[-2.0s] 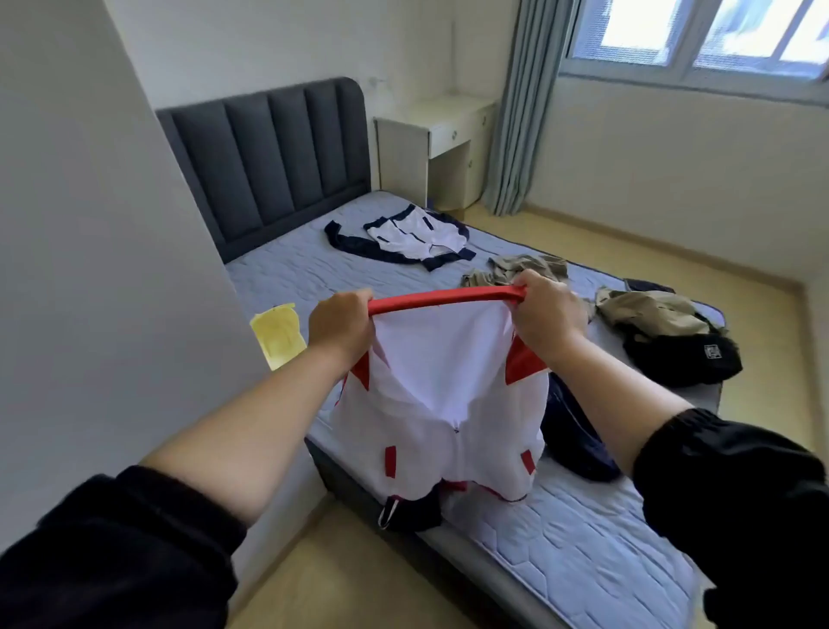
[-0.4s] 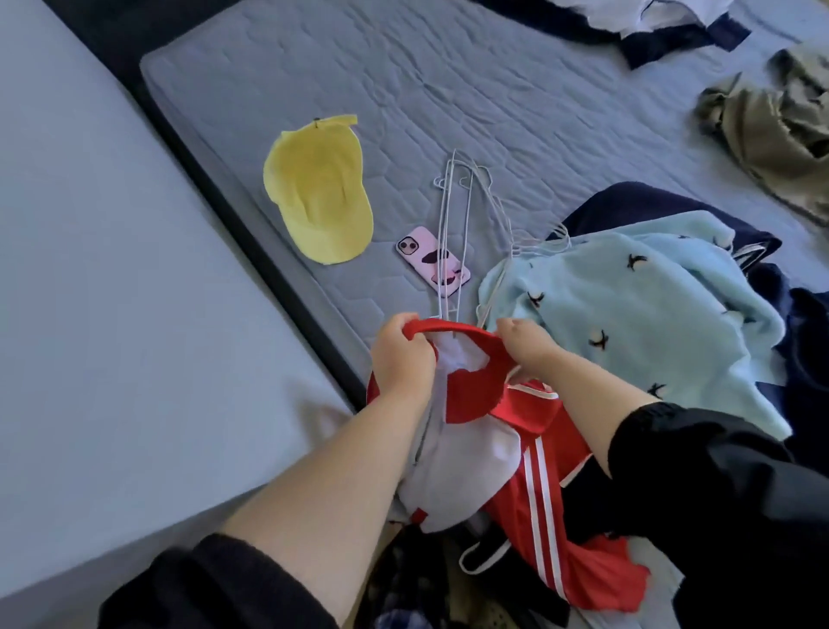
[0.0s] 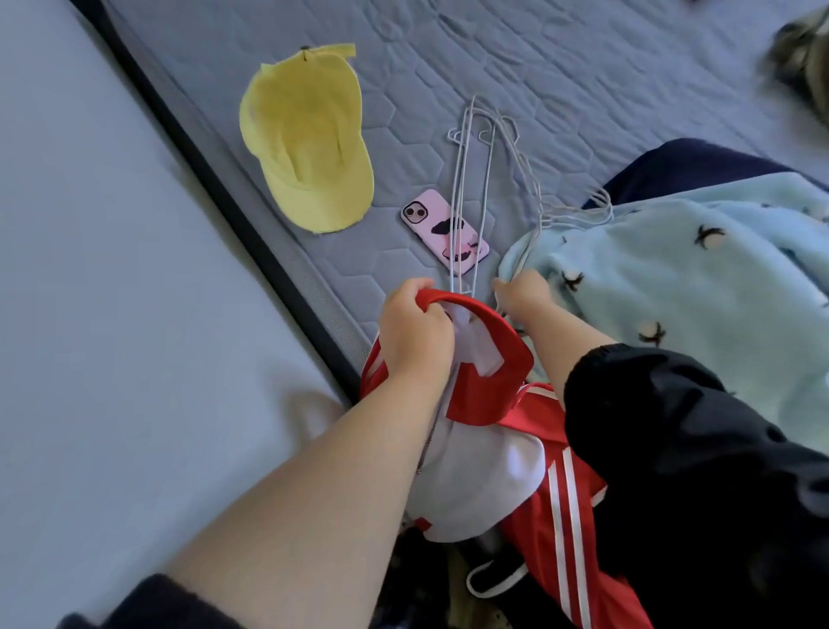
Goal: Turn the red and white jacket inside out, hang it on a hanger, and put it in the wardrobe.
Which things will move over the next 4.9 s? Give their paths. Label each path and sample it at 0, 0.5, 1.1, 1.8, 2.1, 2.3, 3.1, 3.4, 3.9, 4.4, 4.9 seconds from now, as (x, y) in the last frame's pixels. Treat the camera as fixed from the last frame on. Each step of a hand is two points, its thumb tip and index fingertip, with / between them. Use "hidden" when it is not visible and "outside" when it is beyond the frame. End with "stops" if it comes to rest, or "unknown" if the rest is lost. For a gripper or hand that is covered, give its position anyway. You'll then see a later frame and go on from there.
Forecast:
red and white jacket: (486, 454) (506, 486) (542, 542) hidden hidden hidden hidden hidden hidden hidden hidden
pinkish wire hanger: hidden (533, 255) (651, 259) hidden hidden hidden hidden hidden hidden hidden hidden
right hand: (497, 280)/(513, 291) (508, 291)/(513, 292) (676, 261)/(661, 269) unknown

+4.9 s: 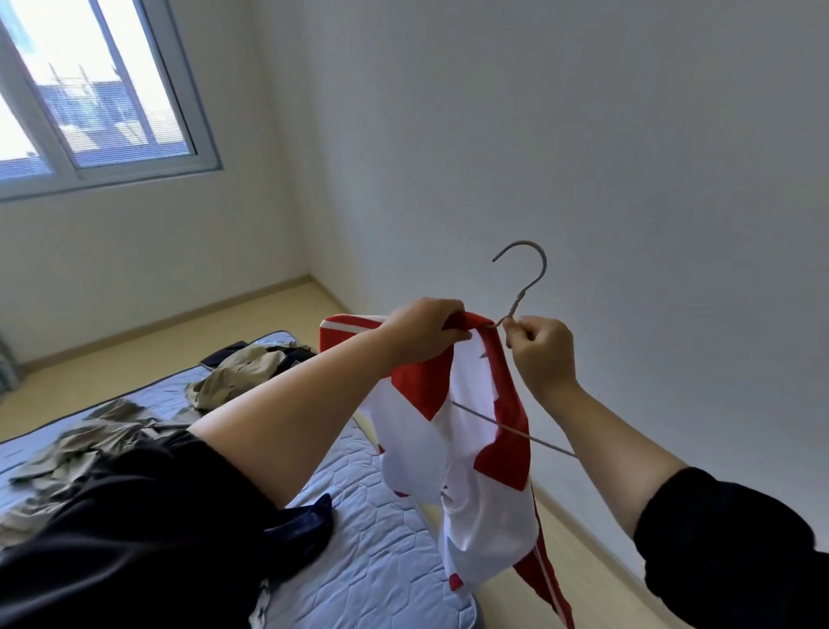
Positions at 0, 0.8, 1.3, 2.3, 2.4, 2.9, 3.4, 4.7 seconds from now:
red and white jacket: (453, 447) (405, 457) (421, 449) (424, 481) (416, 480) (446, 484) (458, 459) (411, 450)
pinkish wire hanger: (500, 337) (480, 269) (462, 297) (388, 364) (393, 363) (450, 358) (446, 329) (423, 317)
left hand: (468, 329)/(456, 327) (448, 285)/(441, 298) (427, 314)/(416, 322) (349, 358)/(345, 365) (351, 355)/(348, 362) (416, 372)/(410, 378) (420, 338)/(408, 348) (343, 326)/(335, 338)
right hand: (509, 319)/(519, 355) (449, 373)/(473, 377) (502, 393)/(502, 403) (574, 392)/(579, 391) (563, 390)/(576, 383) (466, 364)/(464, 369) (490, 335)/(492, 349) (486, 338)/(496, 352)

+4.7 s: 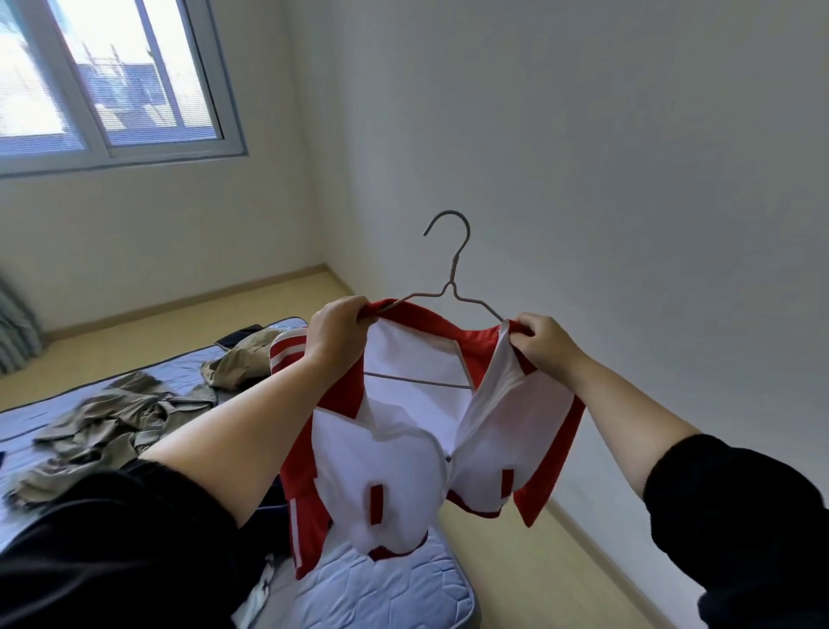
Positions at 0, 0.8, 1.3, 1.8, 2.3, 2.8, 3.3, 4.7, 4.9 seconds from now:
red and white jacket: (427, 434) (389, 437) (376, 431) (400, 453) (334, 522) (290, 560) (331, 590) (314, 584) (283, 585)
pinkish wire hanger: (447, 306) (408, 314) (390, 307) (389, 303) (319, 393) (268, 441) (285, 465) (267, 471) (259, 473)
left hand: (368, 310)/(359, 322) (289, 328)/(286, 336) (332, 329)/(316, 335) (327, 318)/(313, 328) (257, 405)/(250, 421) (203, 483)/(201, 488) (224, 501)/(221, 508) (219, 510)/(220, 513) (213, 498)/(208, 505)
right hand: (507, 331)/(517, 345) (451, 330)/(463, 350) (430, 332)/(422, 344) (437, 313)/(446, 326) (357, 406)/(380, 420) (311, 421)/(328, 440) (351, 455)/(378, 452) (330, 479)/(326, 483) (302, 477)/(302, 481)

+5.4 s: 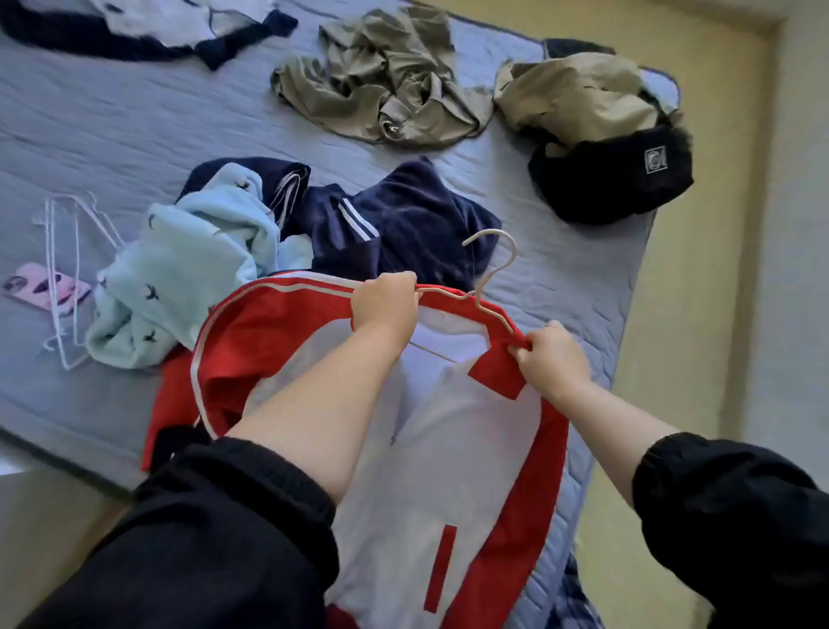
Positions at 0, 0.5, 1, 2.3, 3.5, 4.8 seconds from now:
red and white jacket: (414, 447) (408, 453) (377, 432) (372, 430) (376, 423) (403, 422)
left hand: (411, 284)/(403, 289) (389, 399)/(392, 369) (381, 468)/(370, 439) (376, 476)/(371, 451) (391, 450)/(384, 445) (417, 353)/(411, 356)
right hand: (511, 340)/(523, 359) (481, 366)/(477, 359) (393, 454)/(397, 438) (402, 431)/(398, 438) (441, 364)/(441, 368) (484, 317)/(481, 322)

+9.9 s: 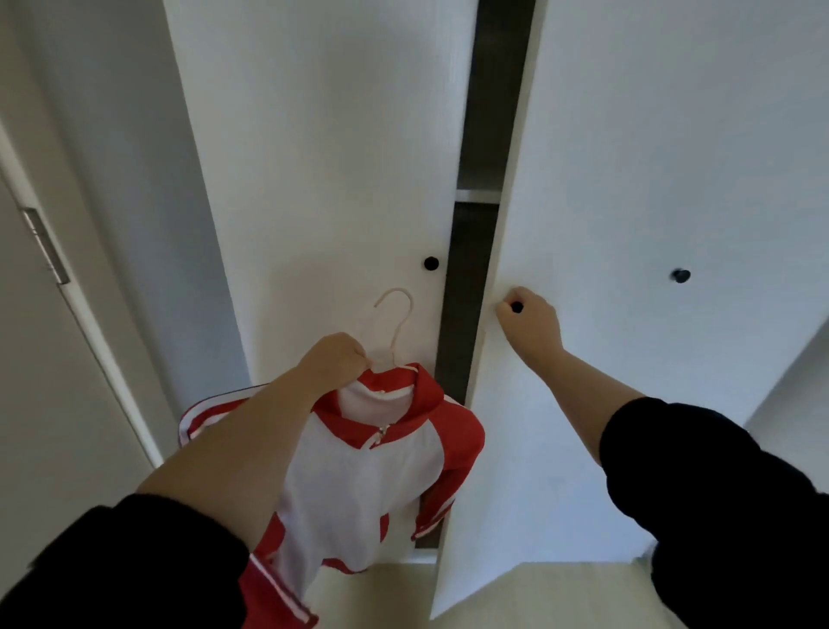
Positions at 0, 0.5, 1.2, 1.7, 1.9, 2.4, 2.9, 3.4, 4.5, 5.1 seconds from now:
red and white jacket: (356, 486) outside outside (578, 602) (580, 526) (579, 438) (559, 387) (536, 343) (519, 341) (518, 325)
pinkish wire hanger: (391, 361) (519, 438) (649, 457) (623, 398) (599, 352) (576, 314) (562, 279) (539, 242) (525, 248) (524, 238)
white wardrobe door: (576, 285) (727, 357) (731, 349) (789, 297) stops
left hand: (367, 360)/(363, 371) (487, 437)/(472, 456) (613, 455)/(599, 476) (594, 403)/(583, 420) (568, 353)/(563, 364) (545, 307)/(545, 313) (512, 273)/(513, 255) (498, 253)/(501, 216) (484, 243)/(492, 217) (520, 279)/(530, 251)
right hand: (501, 304)/(502, 314) (825, 418)/outside outside (700, 457)/(690, 423) (663, 399)/(691, 422) (614, 349)/(631, 368) (580, 299)/(586, 311) (551, 260)/(555, 266) (526, 274)/(532, 284) (567, 294)/(569, 293)

